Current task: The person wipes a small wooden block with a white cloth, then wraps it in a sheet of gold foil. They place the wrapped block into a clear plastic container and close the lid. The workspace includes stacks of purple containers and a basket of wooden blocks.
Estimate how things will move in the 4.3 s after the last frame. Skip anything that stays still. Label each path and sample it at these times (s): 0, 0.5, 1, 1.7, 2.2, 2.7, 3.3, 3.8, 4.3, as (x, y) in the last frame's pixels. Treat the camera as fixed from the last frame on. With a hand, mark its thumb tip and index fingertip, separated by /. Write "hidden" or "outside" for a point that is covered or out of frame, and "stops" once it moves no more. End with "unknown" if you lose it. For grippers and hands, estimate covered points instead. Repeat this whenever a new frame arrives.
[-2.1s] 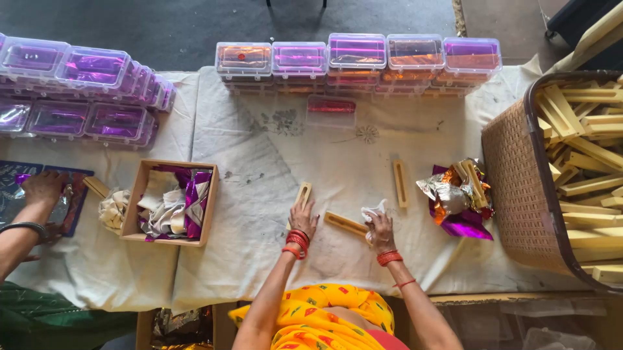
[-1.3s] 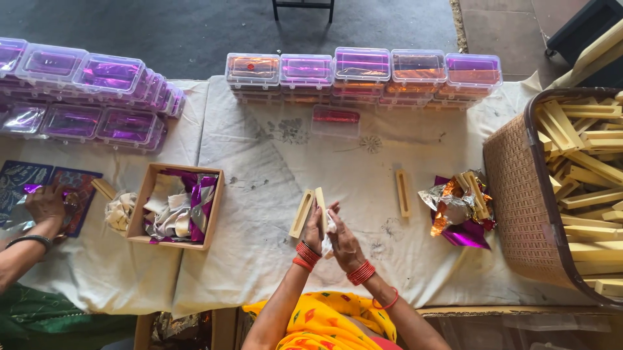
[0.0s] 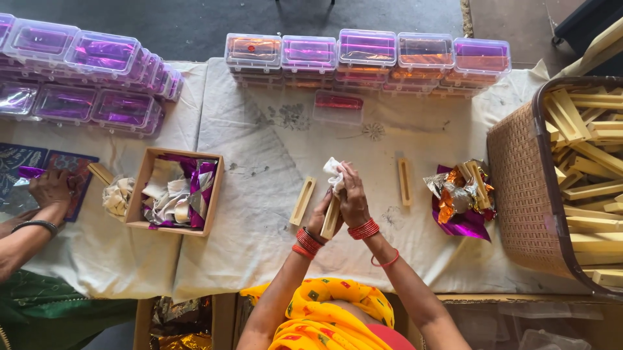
slotted wooden block: (332, 214) (332, 212) (329, 205) (330, 206) (331, 209) (325, 201) (325, 205) (320, 197) (314, 192)
white wiping cloth: (334, 175) (336, 178) (328, 186) (337, 171) (339, 170) (325, 191) (327, 184) (319, 205) (325, 213)
left hand: (328, 191)/(342, 180) (328, 188)/(342, 177) (321, 190)/(334, 184) (324, 188)/(338, 179) (327, 190)/(341, 183) (318, 188)/(328, 171) (304, 184)/(331, 175) (302, 184)/(324, 172) (310, 183)/(312, 166)
right hand: (340, 186)/(341, 166) (338, 186)/(342, 168) (331, 193)/(334, 180) (341, 184)/(341, 165) (336, 186)/(337, 173) (327, 204)/(323, 190) (329, 199)/(326, 184) (323, 222)/(316, 208) (328, 233)/(324, 213)

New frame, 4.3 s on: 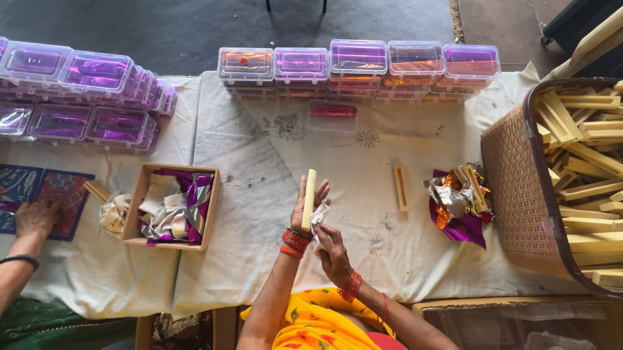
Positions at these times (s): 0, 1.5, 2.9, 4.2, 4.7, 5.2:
slotted wooden block: (309, 200) (323, 213) (313, 210) (338, 210) (344, 208) (338, 188)
white wiping cloth: (320, 222) (334, 184) (343, 185) (344, 180) (349, 179) (343, 190)
left hand: (304, 192)/(305, 175) (319, 196)/(334, 188) (311, 211)/(319, 184) (323, 197)/(341, 184) (336, 211)/(341, 189) (326, 202)/(328, 178)
right hand: (323, 242)/(319, 222) (341, 196)/(336, 175) (347, 185)/(346, 170) (345, 183)/(347, 166) (352, 178)/(357, 159) (346, 191)/(338, 181)

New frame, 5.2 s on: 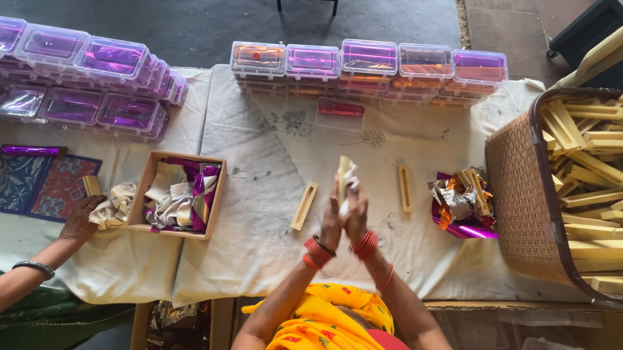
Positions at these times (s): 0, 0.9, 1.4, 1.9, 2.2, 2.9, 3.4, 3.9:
slotted wooden block: (344, 185) (342, 191) (335, 204) (337, 210) (330, 189) (343, 194) (335, 188) (338, 185)
white wiping cloth: (348, 188) (343, 205) (340, 185) (345, 183) (320, 220) (338, 202) (335, 210) (340, 209)
left hand: (331, 198)/(333, 175) (327, 192)/(336, 189) (328, 189)/(340, 176) (331, 196)/(344, 185) (312, 185)/(326, 171) (330, 194)/(342, 184) (330, 191)/(329, 171) (330, 187)/(332, 166)
right hand: (350, 188)/(342, 179) (346, 202)/(353, 181) (342, 187)/(342, 170) (348, 184)/(344, 172) (324, 224)/(316, 211) (344, 202)/(351, 182) (340, 214)/(342, 197) (342, 213)/(345, 196)

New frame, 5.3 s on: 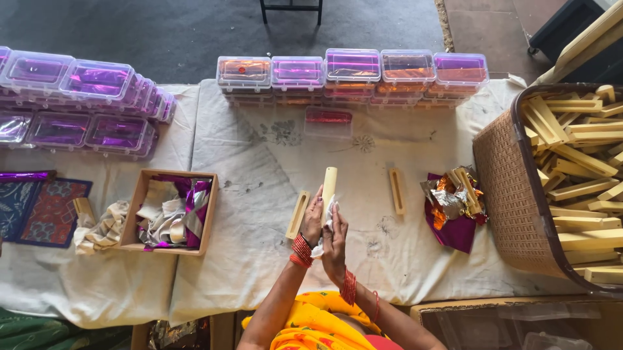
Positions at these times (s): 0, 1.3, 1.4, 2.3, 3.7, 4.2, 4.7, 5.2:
slotted wooden block: (328, 195) (329, 216) (336, 220) (320, 204) (318, 202) (314, 198) (332, 218) (329, 194)
white wiping cloth: (326, 222) (330, 195) (340, 183) (319, 213) (330, 188) (344, 213) (333, 187) (324, 199)
left hand: (320, 199)/(323, 187) (318, 203)/(331, 193) (329, 205)/(337, 189) (315, 196)/(326, 181) (316, 192)/(324, 178) (308, 188)/(319, 175) (325, 206)/(336, 194) (325, 202)/(324, 178)
right hand: (327, 226)/(334, 207) (330, 204)/(335, 181) (340, 190)/(346, 169) (323, 223)/(317, 216) (343, 199)/(328, 188) (360, 208)/(350, 196) (330, 203)/(336, 178) (330, 212)/(333, 190)

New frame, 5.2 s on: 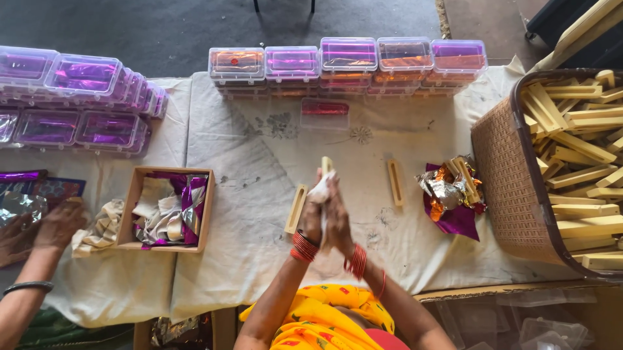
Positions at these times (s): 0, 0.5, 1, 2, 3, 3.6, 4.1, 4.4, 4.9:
slotted wooden block: (326, 187) (322, 180) (321, 178) (316, 206) (336, 218) (334, 209) (334, 194) (342, 204) (345, 205)
white wiping cloth: (321, 192) (324, 199) (326, 198) (347, 189) (343, 177) (335, 188) (330, 195) (343, 181) (348, 179)
left hand: (322, 195)/(320, 170) (315, 187)/(312, 166) (319, 188)/(313, 164) (313, 196)/(314, 182) (333, 208)/(338, 188) (320, 204)/(334, 191) (319, 204)/(326, 189) (339, 211)/(333, 185) (349, 223)/(342, 193)
right hand: (327, 205)/(330, 183) (328, 209)/(330, 188) (329, 207)/(331, 186) (361, 176)/(357, 164) (351, 179)/(360, 162) (341, 185)/(345, 167) (333, 203)/(341, 181) (351, 184)/(347, 173) (360, 173)/(360, 158)

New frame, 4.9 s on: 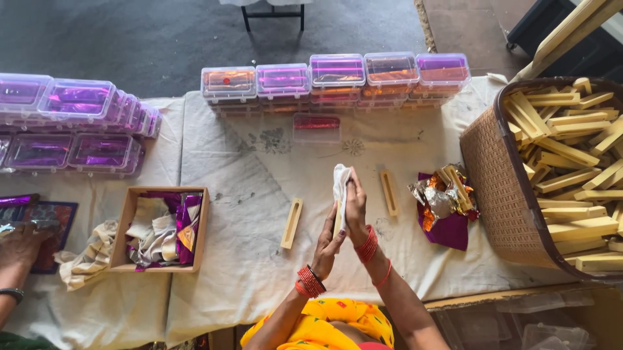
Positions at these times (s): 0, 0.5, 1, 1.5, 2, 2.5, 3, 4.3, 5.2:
slotted wooden block: (339, 213) (333, 216) (327, 212) (301, 220) (324, 201) (304, 206) (336, 212) (342, 213) (317, 198)
white wiping cloth: (341, 188) (335, 195) (334, 205) (306, 220) (321, 200) (328, 222) (333, 185) (343, 185) (322, 211)
left hand: (343, 231)/(335, 202) (335, 226)/(330, 203) (323, 224)/(321, 207) (293, 207)/(289, 191) (317, 210)/(324, 197) (296, 207)/(298, 189) (337, 229)/(332, 206) (341, 228)/(335, 202) (312, 210)/(309, 187)
right hand: (352, 181)/(351, 167) (345, 193)/(347, 180) (346, 190)/(333, 185) (311, 225)/(309, 208) (328, 201)/(334, 180) (338, 221)/(334, 212) (346, 182)/(346, 167) (354, 185)/(353, 167) (325, 227)/(328, 203)

